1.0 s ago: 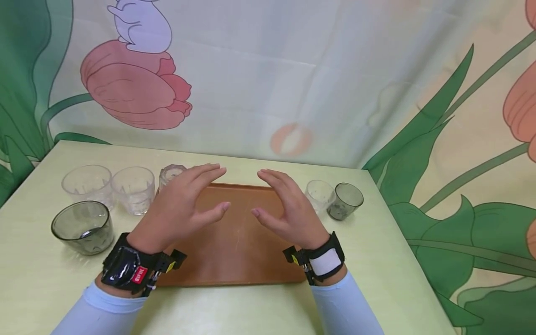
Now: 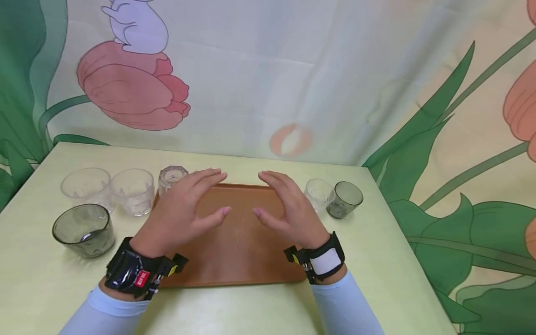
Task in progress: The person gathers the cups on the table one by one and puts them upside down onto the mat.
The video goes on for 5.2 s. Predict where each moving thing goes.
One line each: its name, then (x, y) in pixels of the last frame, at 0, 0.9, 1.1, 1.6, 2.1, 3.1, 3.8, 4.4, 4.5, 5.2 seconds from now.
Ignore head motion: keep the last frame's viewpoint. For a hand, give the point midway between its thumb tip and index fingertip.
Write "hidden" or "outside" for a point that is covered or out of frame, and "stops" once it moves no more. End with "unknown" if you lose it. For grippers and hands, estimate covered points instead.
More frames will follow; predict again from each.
left hand: (226, 190) (230, 192) (229, 193) (232, 194) (234, 195) (240, 201) (243, 203) stops
right hand: (252, 190) (254, 190) (255, 190) (269, 187) (283, 187) (310, 189) (321, 192) stops

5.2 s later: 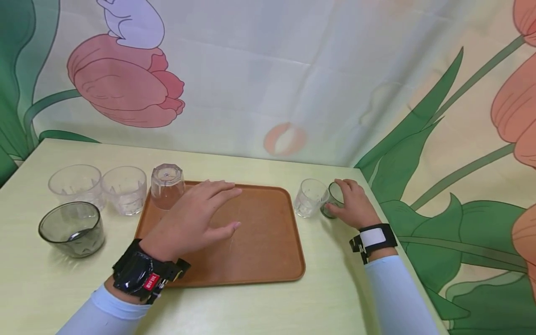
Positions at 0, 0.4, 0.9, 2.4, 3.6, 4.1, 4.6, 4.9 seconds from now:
small smoky gray tumbler: (336, 200) (334, 199) (334, 199) (350, 198) (351, 194) (348, 193) (341, 193) (336, 193)
right hand: (318, 190) (318, 189) (317, 188) (332, 187) (330, 181) (328, 178) (321, 178) (316, 179)

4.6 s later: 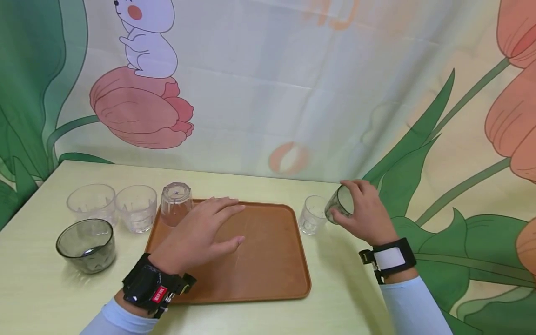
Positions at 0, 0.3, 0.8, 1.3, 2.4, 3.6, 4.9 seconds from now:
small smoky gray tumbler: (341, 205) (337, 205) (328, 204) (319, 205) (295, 212) (273, 223) (261, 223)
right hand: (324, 193) (319, 193) (311, 194) (305, 195) (282, 201) (261, 212) (256, 210)

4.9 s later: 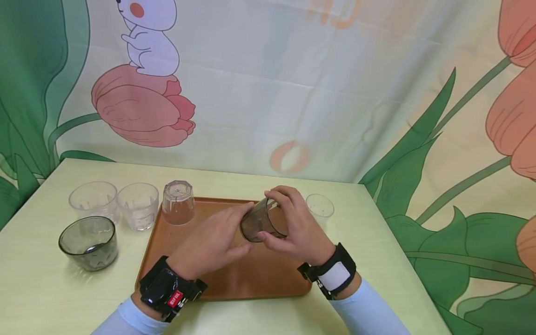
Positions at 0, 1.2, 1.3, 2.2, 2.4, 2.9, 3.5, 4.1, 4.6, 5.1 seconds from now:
small smoky gray tumbler: (263, 221) (259, 218) (259, 218) (257, 219) (256, 219) (254, 219) (255, 219) (257, 219) (254, 215) (252, 213)
left hand: (249, 218) (246, 214) (245, 214) (242, 214) (242, 213) (241, 214) (242, 214) (244, 215) (241, 213) (239, 212)
right hand: (258, 208) (255, 207) (256, 207) (261, 213) (261, 214) (260, 214) (261, 212) (261, 212) (268, 216) (286, 227)

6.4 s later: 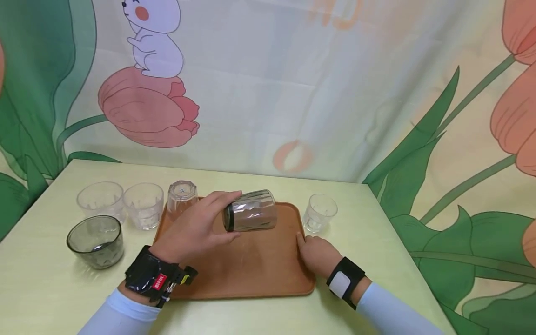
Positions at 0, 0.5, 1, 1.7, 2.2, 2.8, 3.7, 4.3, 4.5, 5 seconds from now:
small smoky gray tumbler: (250, 211) (243, 206) (231, 202) (224, 199) (222, 198) (217, 202) stops
left hand: (239, 210) (232, 203) (226, 197) (221, 193) (221, 191) (221, 192) (218, 194) (222, 191) stops

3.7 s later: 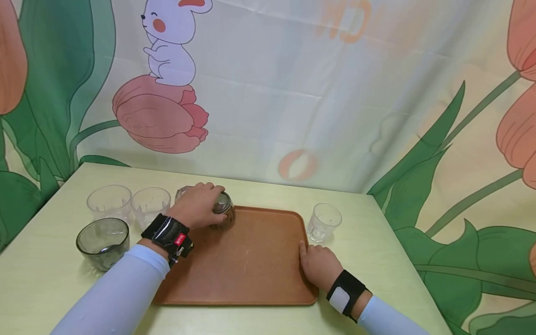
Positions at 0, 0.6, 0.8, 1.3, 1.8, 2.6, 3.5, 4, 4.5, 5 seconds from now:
left hand: (224, 199) (228, 197) (228, 196) (228, 197) (230, 195) (242, 197) stops
right hand: (293, 241) (294, 240) (294, 240) (294, 240) (294, 240) (294, 240) (294, 240) (294, 240) (294, 240) (292, 230)

